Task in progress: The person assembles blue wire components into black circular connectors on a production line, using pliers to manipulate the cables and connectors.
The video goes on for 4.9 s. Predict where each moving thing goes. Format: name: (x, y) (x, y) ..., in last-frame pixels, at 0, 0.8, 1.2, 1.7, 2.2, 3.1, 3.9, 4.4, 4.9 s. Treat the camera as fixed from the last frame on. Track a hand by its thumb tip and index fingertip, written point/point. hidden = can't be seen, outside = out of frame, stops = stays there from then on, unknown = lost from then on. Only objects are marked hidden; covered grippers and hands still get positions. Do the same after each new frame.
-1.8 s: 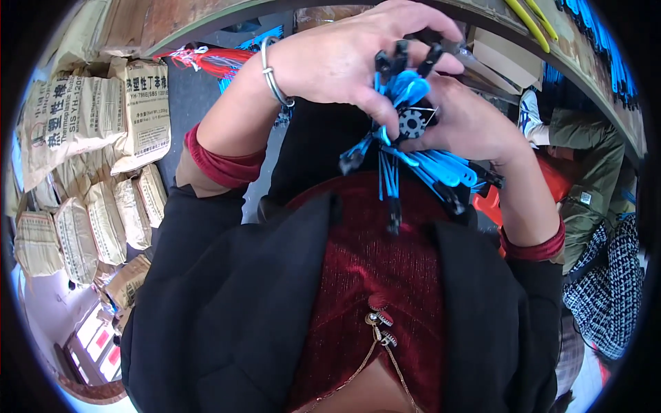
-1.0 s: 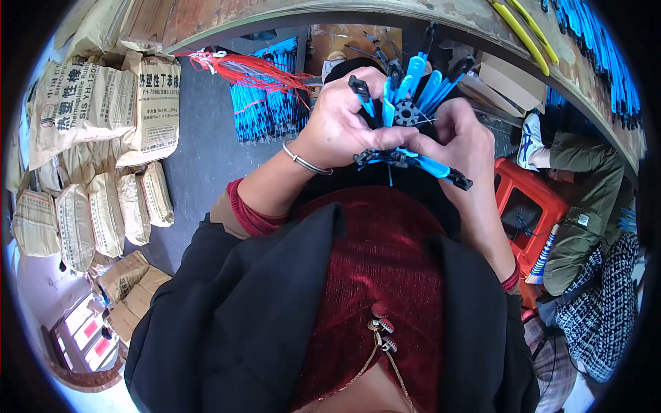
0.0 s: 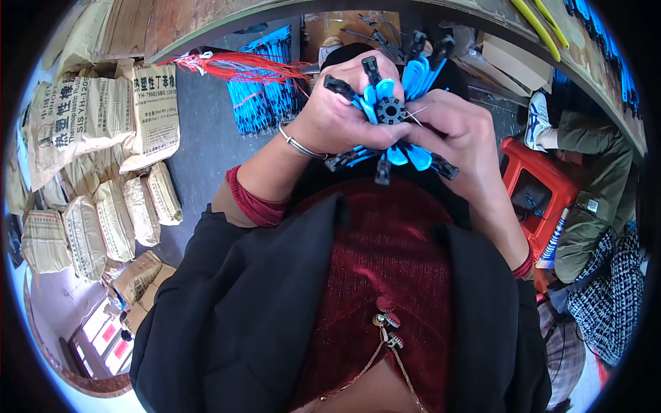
blue rib assembly with round black hub: (390, 112) (430, 102) (437, 97) (446, 111) (421, 100) (421, 103) (419, 110) (413, 111) (414, 114)
yellow-handled pliers: (537, 23) (537, 23) (537, 23) (537, 23) outside (490, 128) (461, 164) (459, 188) (459, 184)
left hand: (404, 130)/(395, 103) (427, 118)/(415, 71) (441, 123)/(433, 75) (433, 135)/(435, 102) (425, 125)/(414, 99) (428, 143)/(432, 106) (412, 164)/(426, 126) (406, 165)/(424, 128) (413, 153)/(423, 121)
right hand: (409, 135)/(409, 114) (434, 107)/(438, 89) (452, 117)/(460, 112) (445, 109)/(452, 126) outside (490, 132)/(487, 114) (464, 208)/(455, 139) (472, 234)/(432, 191) (479, 238)/(439, 199)

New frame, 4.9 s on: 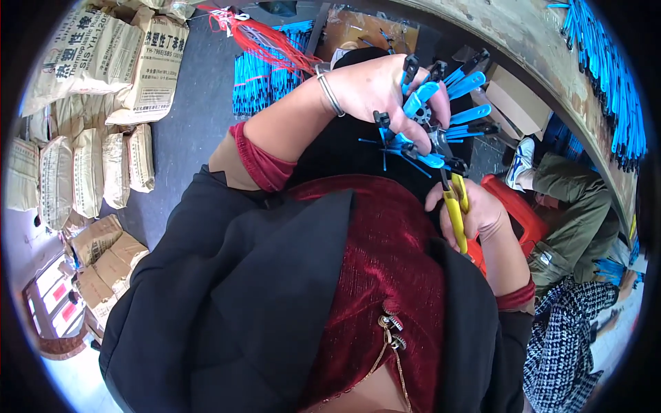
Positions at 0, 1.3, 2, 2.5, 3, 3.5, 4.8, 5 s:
blue rib assembly with round black hub: (426, 119) (434, 85) outside outside stops
yellow-handled pliers: (452, 191) (494, 145) outside hidden hidden hidden hidden hidden
left hand: (424, 148)/(438, 123) (436, 104)/(437, 77) unknown
right hand: (466, 241)/(431, 202) (503, 163)/(502, 123) (512, 43)/(529, 16) unknown

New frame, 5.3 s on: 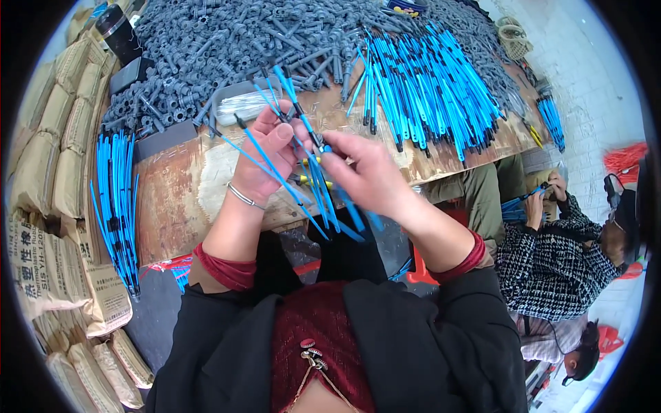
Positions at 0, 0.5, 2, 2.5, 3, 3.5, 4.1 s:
left hand: (281, 117)/(292, 104) (286, 133)/(298, 116) (278, 122)/(292, 106) (283, 131)/(296, 121) (285, 116)/(299, 111) (277, 120)/(288, 107) (288, 120)/(300, 112)
right hand: (323, 161)/(317, 139) (346, 171)/(329, 155) (347, 136)/(348, 135) (443, 88)/(447, 88) (438, 45)/(443, 45) (362, 108)/(361, 99) (439, 51)/(434, 67)

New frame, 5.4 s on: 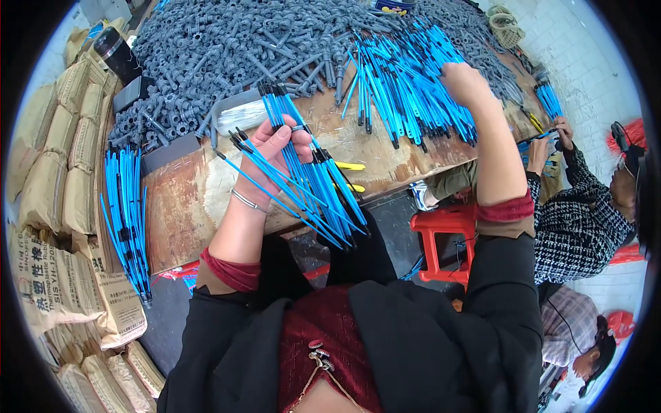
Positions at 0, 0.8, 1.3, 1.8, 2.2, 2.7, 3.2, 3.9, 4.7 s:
bunch of blue ribs with black tips: (305, 173) (302, 173) (302, 185) (304, 195) (302, 185) (288, 205) (280, 243) (281, 288) (291, 248)
left hand: (283, 132)/(291, 120) (279, 138)/(282, 120) (252, 138)/(262, 128) (260, 140)/(270, 131) (253, 135)/(263, 128) (241, 168)/(248, 154) (227, 175)/(233, 164) (255, 231)/(261, 215) (273, 222)/(275, 198)
right hand: (444, 64)/(453, 68) (370, 101)/(370, 97) (417, 64)/(417, 61) (333, 116)/(336, 107) (341, 109)/(342, 105) (356, 76)/(360, 77) (311, 248)/(318, 236) (305, 297)/(314, 278) (355, 254)/(355, 246)

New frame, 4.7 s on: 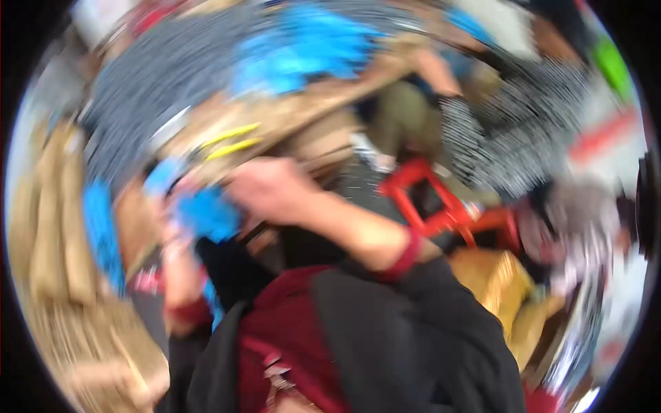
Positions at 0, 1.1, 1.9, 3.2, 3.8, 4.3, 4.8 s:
bunch of blue ribs with black tips: (201, 210) (192, 217) (177, 218) (180, 228) (183, 227) (182, 216) (178, 217)
left hand: (192, 199)/(193, 183) (197, 206)/(196, 196) (178, 208)/(180, 201) (188, 215)/(189, 204) (185, 216)/(188, 207) (191, 221)/(193, 212) (181, 211)/(182, 199)
right hand: (236, 189)/(238, 184) (149, 203)/(133, 196) (170, 126)/(170, 122) (160, 206)/(156, 199) (162, 215)/(142, 204) (188, 265)/(181, 269) (168, 126)/(169, 123)

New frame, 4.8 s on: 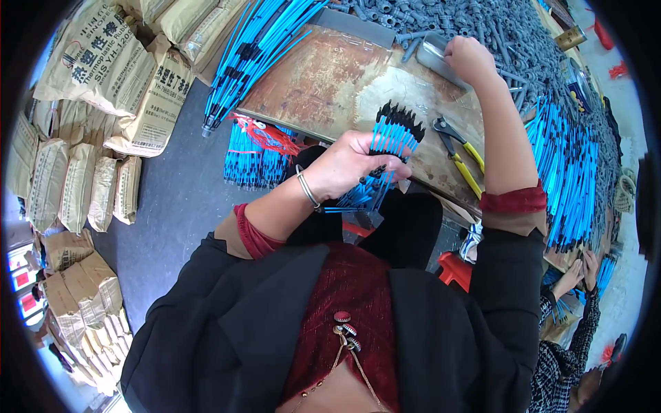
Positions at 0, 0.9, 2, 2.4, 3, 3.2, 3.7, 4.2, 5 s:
thin metal wire: hidden (438, 138) hidden hidden (437, 133) (439, 132) (437, 126) (436, 122) (428, 117)
right hand: (449, 55)/(450, 53) (447, 155)/(454, 146) (464, 55)/(466, 54) (469, 119)/(467, 106) (451, 152)/(450, 135) (450, 149)/(451, 133) (455, 140)/(451, 124) (448, 137)/(447, 123) (443, 128)/(441, 118)

